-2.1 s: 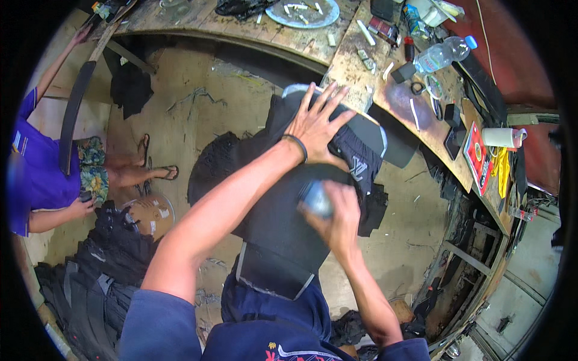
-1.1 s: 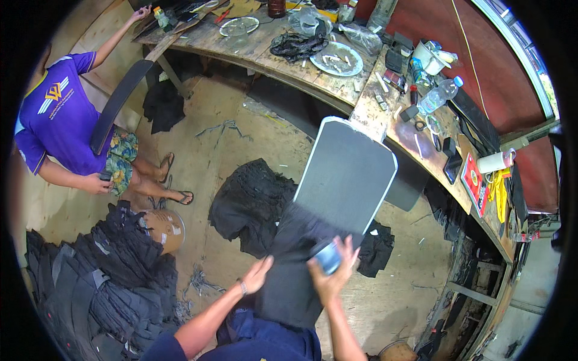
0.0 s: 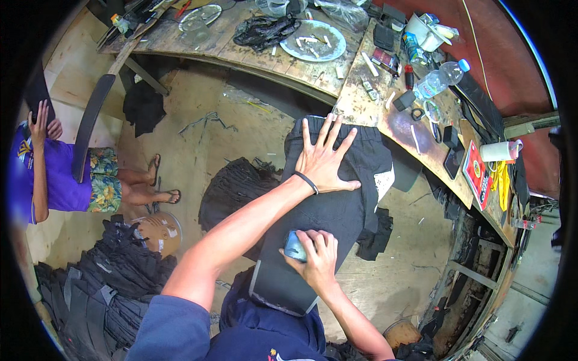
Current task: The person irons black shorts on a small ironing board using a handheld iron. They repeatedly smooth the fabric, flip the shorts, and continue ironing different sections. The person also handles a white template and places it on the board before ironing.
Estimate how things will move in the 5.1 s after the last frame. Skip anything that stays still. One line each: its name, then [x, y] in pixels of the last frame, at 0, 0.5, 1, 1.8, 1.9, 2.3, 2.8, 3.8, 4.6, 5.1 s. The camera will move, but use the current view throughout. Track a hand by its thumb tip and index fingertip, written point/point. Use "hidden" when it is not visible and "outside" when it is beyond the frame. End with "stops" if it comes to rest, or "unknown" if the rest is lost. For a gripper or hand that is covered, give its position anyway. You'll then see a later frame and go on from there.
small blue handheld iron: [295, 245] [301, 231] [306, 278] [351, 223] [372, 214] [367, 193] [367, 203] [332, 249] [315, 183] [355, 240]
black shorts with white patterned pocket: [325, 203] [323, 198] [325, 204] [327, 198] [328, 200] [323, 200] [321, 221] [330, 195] [332, 190] [328, 195]
left hand: [356, 185]/[354, 127] [360, 184]/[356, 124] [357, 181]/[351, 122] [358, 177]/[365, 128] [358, 174]/[364, 127] [291, 203]/[275, 188] [332, 214]/[302, 168] [358, 172]/[354, 115] [361, 172]/[369, 119] [294, 180]/[281, 167]
right hand: [292, 244]/[308, 221] [283, 255]/[296, 234] [300, 270]/[310, 247] [341, 229]/[362, 216] [352, 218]/[375, 207] [354, 200]/[379, 190] [354, 205]/[382, 197] [322, 242]/[341, 224] [298, 202]/[313, 177] [358, 228]/[354, 228]

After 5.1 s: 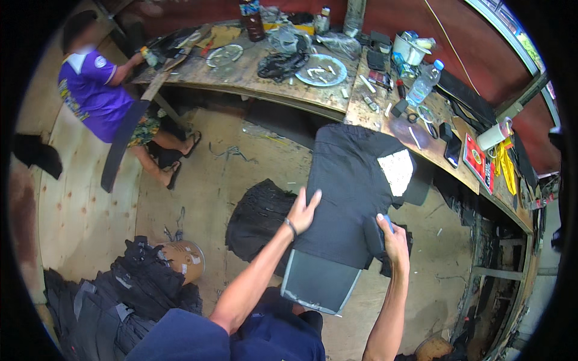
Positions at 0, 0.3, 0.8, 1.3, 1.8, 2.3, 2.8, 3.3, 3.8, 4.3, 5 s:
small blue handheld iron: [377, 234] [370, 261] [373, 227] [332, 315] [374, 267] [330, 220] [312, 243] [296, 287] [309, 279] [337, 256] [302, 278]
black shorts with white patterned pocket: [348, 194] [344, 217] [336, 221] [285, 283] [325, 244] [327, 196] [321, 208] [327, 218] [327, 208] [327, 207] [329, 276]
left hand: [318, 184]/[305, 177] [300, 250]/[296, 241] [313, 206]/[304, 189] [236, 267]/[235, 263] [345, 250]/[356, 207] [371, 215]/[389, 163] [374, 212]/[389, 164] [376, 219]/[404, 178] [374, 212]/[384, 163] [374, 209]/[384, 162] [287, 266]/[293, 264]
right hand: [378, 218]/[375, 226] [365, 249]/[370, 262] [373, 214]/[377, 214] [320, 311]/[348, 292] [360, 263]/[383, 253] [318, 229]/[339, 215] [305, 255]/[318, 228] [294, 297]/[305, 273] [310, 279]/[316, 251] [331, 258]/[348, 240] [287, 277]/[307, 259]

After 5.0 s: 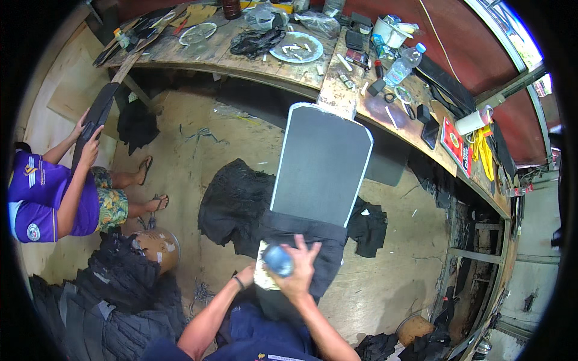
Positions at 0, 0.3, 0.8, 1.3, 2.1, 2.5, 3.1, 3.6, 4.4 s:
small blue handheld iron: [277, 260] [268, 232] [355, 131] [350, 161] [295, 208] [291, 233] [307, 238] [303, 194] [362, 207]
black shorts with white patterned pocket: [305, 257] [314, 241] [318, 179] [318, 182] [320, 178] [320, 176] [320, 181] [315, 189] [308, 199]
left hand: [262, 248]/[268, 246] [261, 220]/[254, 199] [301, 133]/[288, 116] [319, 179]/[298, 178] [334, 158]/[329, 113] [338, 159]/[327, 109] [336, 157]/[324, 110] unknown
right hand: [262, 259]/[282, 239] [253, 240]/[275, 218] [336, 132]/[358, 126] [335, 159]/[359, 157] [290, 217]/[297, 190] [289, 246]/[286, 216] [301, 231]/[313, 208] [291, 204]/[306, 183] [370, 196]/[375, 188]

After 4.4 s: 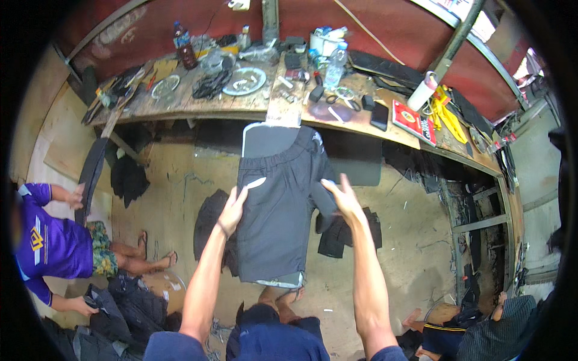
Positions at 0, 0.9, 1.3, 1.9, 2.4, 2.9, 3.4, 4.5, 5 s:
small blue handheld iron: [326, 199] [374, 289] [331, 319] [333, 278] [333, 224] [339, 216] [326, 236] [271, 236] [272, 202]
black shorts with white patterned pocket: [280, 208] [355, 266] [352, 222] stops
black shorts with white patterned pocket: [212, 226] [212, 226] [224, 234] [247, 304] [276, 244] [267, 199] [272, 205] [274, 199] [266, 203]
left hand: [245, 194]/[246, 188] [327, 274]/[320, 242] [240, 240]/[234, 230] [269, 317]/[269, 315] [279, 187]/[269, 181] [307, 196]/[304, 167] [289, 201]/[280, 192] [298, 181]/[295, 144] [301, 179]/[293, 144]
right hand: [326, 185]/[336, 180] [377, 279]/[388, 279] [336, 307]/[338, 309] [286, 324]/[283, 310] [320, 209]/[327, 204] [312, 208]/[332, 214] [306, 219]/[326, 222] [275, 242]/[272, 213] [268, 226]/[275, 201]

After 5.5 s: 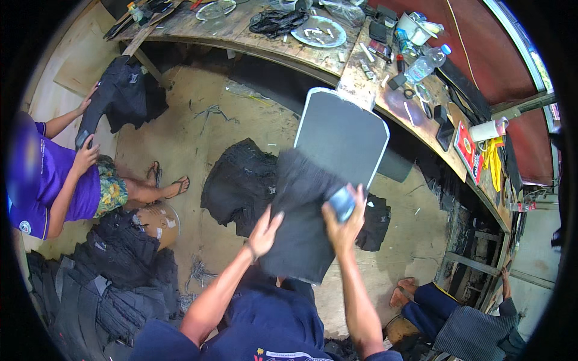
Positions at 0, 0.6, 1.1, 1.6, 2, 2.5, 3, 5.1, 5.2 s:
small blue handheld iron: [341, 203] [348, 204] [342, 200] [344, 202] [335, 225] [316, 195] [311, 192] [305, 201] [311, 193]
black shorts with white patterned pocket: [303, 217] [314, 214] [335, 171] [337, 165] [333, 173] [332, 168] [333, 165] [305, 181] [304, 180]
left hand: [280, 217]/[277, 205] [331, 198]/[293, 153] [356, 154]/[348, 104] [368, 144]/[360, 97] [371, 144]/[369, 109] [376, 142]/[374, 116] [379, 134]/[370, 110] [348, 191]/[376, 153] [350, 192]/[378, 148]
right hand: [321, 208]/[348, 191] [332, 196]/[363, 188] [336, 198]/[358, 181] [337, 206]/[352, 184] [324, 218]/[342, 199] [302, 206]/[320, 187] [301, 203]/[316, 182] [290, 216]/[313, 199] [298, 205]/[321, 191]

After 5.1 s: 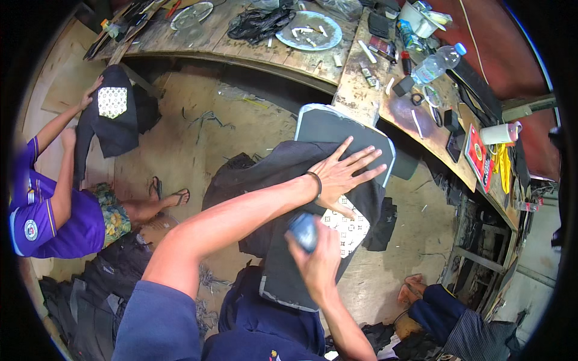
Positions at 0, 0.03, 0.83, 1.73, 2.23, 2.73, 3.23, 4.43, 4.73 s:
small blue handheld iron: [303, 231] [309, 222] [288, 274] [351, 207] [287, 249] [379, 165] [377, 204] [332, 208] [320, 215]
black shorts with white patterned pocket: [303, 208] [301, 207] hidden [306, 228] [309, 268] [325, 201] stops
right hand: [288, 247]/[311, 229] [296, 235]/[320, 220] [286, 278]/[294, 256] [331, 213]/[363, 195] [264, 261]/[292, 236] [363, 165]/[382, 159] [390, 200]/[367, 199] [317, 227]/[335, 205] [304, 229]/[324, 209]

